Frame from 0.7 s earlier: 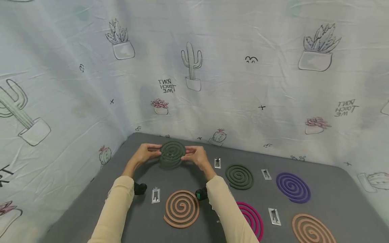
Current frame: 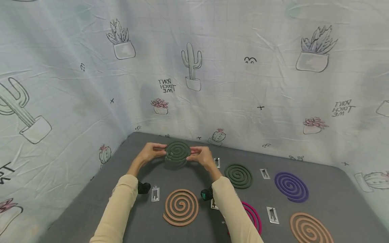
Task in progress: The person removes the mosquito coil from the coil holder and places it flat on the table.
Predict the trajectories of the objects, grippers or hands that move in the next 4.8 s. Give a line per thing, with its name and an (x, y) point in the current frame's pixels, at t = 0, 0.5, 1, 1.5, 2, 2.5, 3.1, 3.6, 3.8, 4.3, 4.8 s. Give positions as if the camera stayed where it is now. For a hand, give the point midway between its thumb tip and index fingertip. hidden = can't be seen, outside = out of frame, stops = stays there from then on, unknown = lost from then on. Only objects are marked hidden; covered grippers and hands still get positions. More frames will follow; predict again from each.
dark green mosquito coil: (177, 152) (181, 153) (183, 156) (184, 158) (185, 160) (185, 162) (185, 164) (185, 165) stops
left hand: (163, 151) (166, 152) (169, 155) (170, 157) (171, 160) (171, 161) (172, 162) stops
right hand: (186, 155) (190, 156) (191, 158) (192, 160) (194, 163) (194, 165) (194, 165) (194, 167) stops

